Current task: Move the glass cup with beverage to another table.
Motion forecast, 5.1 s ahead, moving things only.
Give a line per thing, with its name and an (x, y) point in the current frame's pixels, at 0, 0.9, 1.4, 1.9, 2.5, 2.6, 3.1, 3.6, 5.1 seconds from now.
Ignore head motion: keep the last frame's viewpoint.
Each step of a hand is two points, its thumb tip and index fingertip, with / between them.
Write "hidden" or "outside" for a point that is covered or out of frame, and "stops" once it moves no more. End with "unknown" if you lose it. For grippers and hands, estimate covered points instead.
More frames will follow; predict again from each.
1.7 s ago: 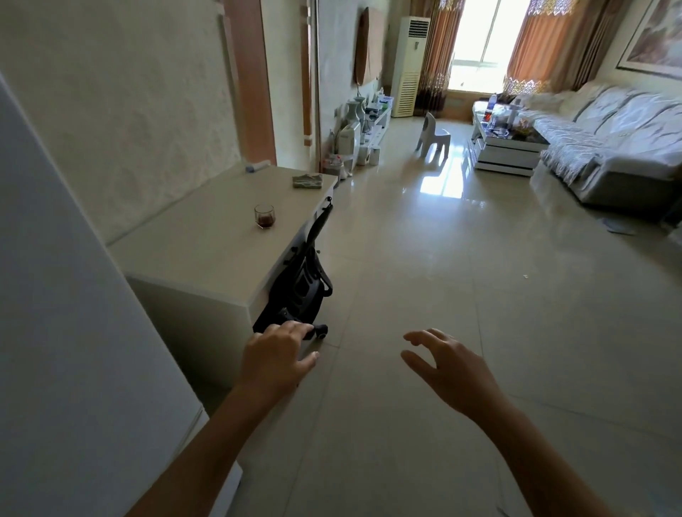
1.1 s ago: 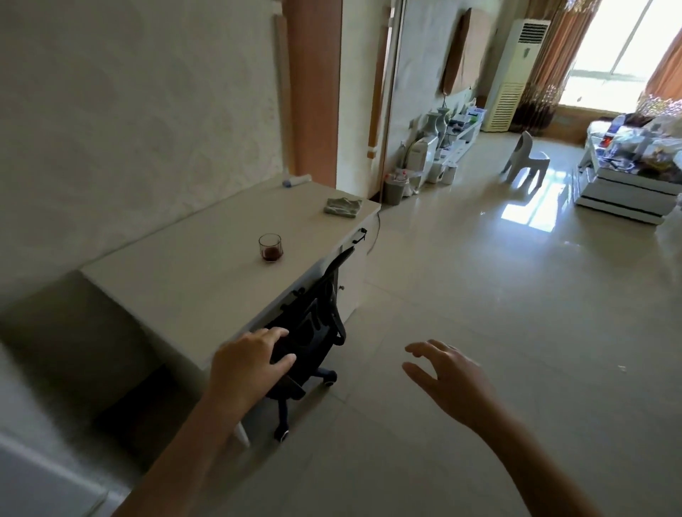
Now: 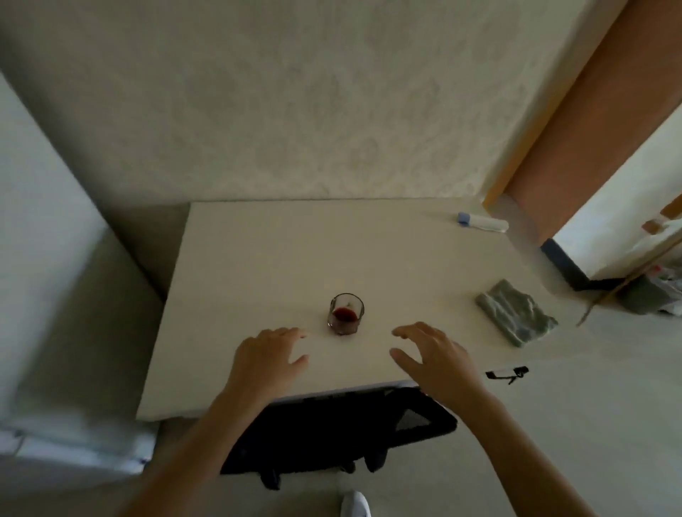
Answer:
glass cup with dark red drink: (345, 314) (341, 318) (326, 309) (244, 414) hidden hidden hidden hidden hidden
left hand: (312, 349)/(308, 325) (292, 327)/(284, 317) (257, 348)/(243, 336) outside unknown
right hand: (392, 345)/(391, 327) (342, 330)/(333, 300) (328, 324)/(313, 291) (270, 445)/(207, 403) unknown

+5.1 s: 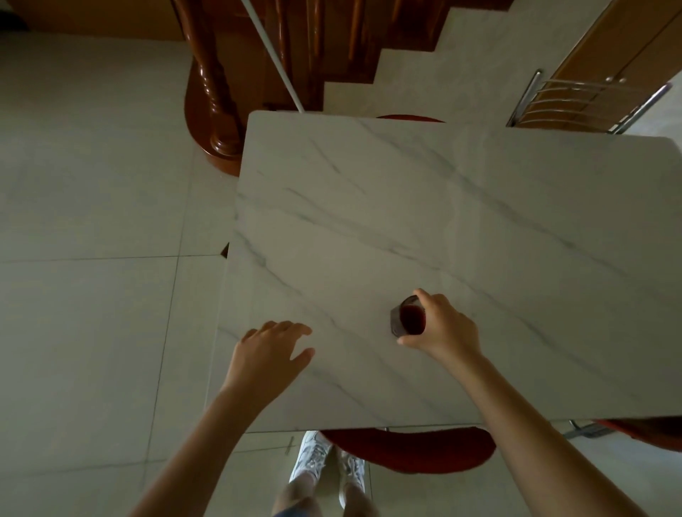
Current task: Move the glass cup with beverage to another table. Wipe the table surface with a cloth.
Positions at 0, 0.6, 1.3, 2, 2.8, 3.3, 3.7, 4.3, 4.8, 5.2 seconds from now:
left hand: (313, 343)/(311, 324) (328, 346)/(321, 322) (140, 483)/(118, 430) unknown
right hand: (397, 339)/(416, 290) (408, 318)/(423, 282) (262, 422)/(255, 341) unknown

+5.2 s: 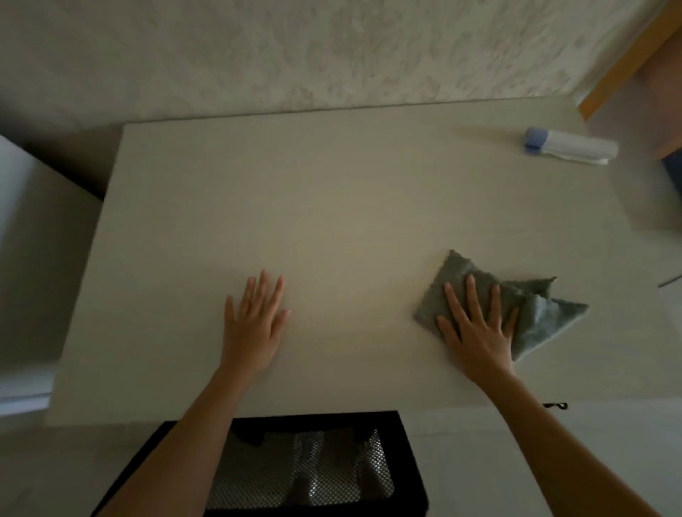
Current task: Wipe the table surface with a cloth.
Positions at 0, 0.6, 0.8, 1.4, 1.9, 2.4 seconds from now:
gray-green cloth: (492, 307) (294, 323) (345, 306) (287, 318) (384, 298) (582, 309)
left hand: (284, 310)/(277, 277) (238, 315)/(237, 287) (243, 315)/(241, 290) (216, 301)/(208, 273) (249, 309)/(232, 282) (352, 302)/(336, 279)
right hand: (439, 317)/(451, 282) (250, 362)/(251, 323) (301, 333)/(305, 298) (243, 360)/(243, 323) (343, 328)/(350, 294) (531, 315)/(554, 281)

